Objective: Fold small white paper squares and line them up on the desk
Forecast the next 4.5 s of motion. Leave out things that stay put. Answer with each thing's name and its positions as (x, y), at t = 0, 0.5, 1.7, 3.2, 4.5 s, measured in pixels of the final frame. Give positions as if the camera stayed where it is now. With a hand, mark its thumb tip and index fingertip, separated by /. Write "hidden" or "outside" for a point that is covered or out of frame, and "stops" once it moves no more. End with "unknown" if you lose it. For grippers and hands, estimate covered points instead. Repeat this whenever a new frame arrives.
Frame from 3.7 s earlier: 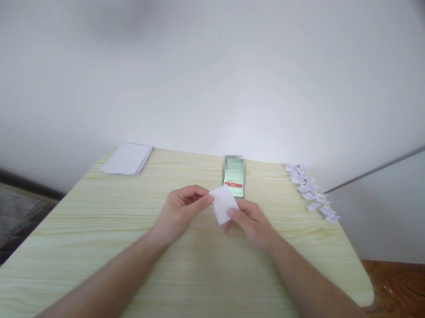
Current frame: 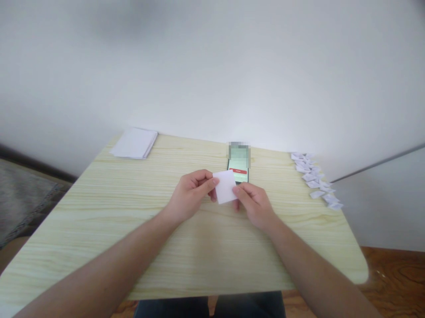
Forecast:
left hand: (219, 179)/(217, 188) (219, 178)/(215, 188) (222, 185)/(223, 189) (226, 191)/(224, 189) (220, 186)/(225, 185)
right hand: (235, 188)/(236, 205) (235, 189)/(237, 204) (240, 186)/(238, 193) (233, 191)/(234, 195) (235, 192)/(233, 178)

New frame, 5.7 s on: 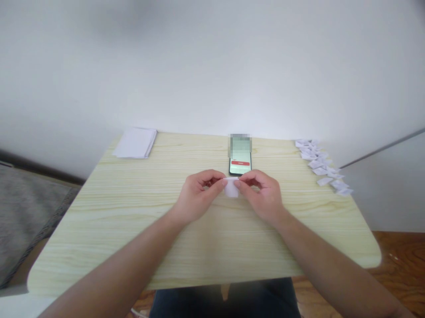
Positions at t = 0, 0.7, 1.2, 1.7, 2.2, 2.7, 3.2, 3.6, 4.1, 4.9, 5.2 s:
small white paper square: (232, 186) (233, 183) (226, 187) (222, 196) (218, 197) (217, 197) (219, 197) (219, 197) (219, 197) (225, 194) (224, 195)
left hand: (228, 183)/(228, 183) (229, 182)/(231, 181) (222, 188)/(224, 180) (217, 200)/(217, 194) (209, 203)/(216, 200) (206, 201)/(214, 198) (205, 202)/(214, 201) (204, 201)/(213, 199) (203, 201)/(214, 198) (210, 207)/(221, 204) (211, 207)/(221, 206)
right hand: (237, 184)/(239, 183) (240, 182)/(240, 180) (233, 198)/(229, 197) (227, 206)/(224, 207) (222, 193)/(216, 194) (220, 192)/(214, 193) (220, 193)/(220, 193) (222, 192)/(218, 194) (221, 192)/(217, 195) (222, 194)/(220, 188) (222, 194)/(220, 187)

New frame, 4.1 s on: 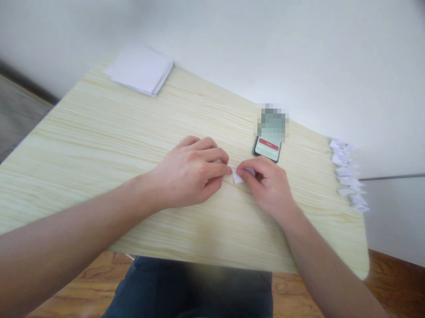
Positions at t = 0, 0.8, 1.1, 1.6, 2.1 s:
small white paper square: (240, 176) (247, 175) (246, 175) (247, 176) (247, 181)
left hand: (221, 175)/(232, 175) (228, 184)/(240, 185) (228, 185)/(239, 186) (227, 186)/(239, 188) (229, 191)/(239, 192)
right hand: (243, 170)/(238, 172) (242, 173)/(242, 165) (242, 173)/(242, 165) (260, 180)/(264, 165) (255, 183)/(262, 168)

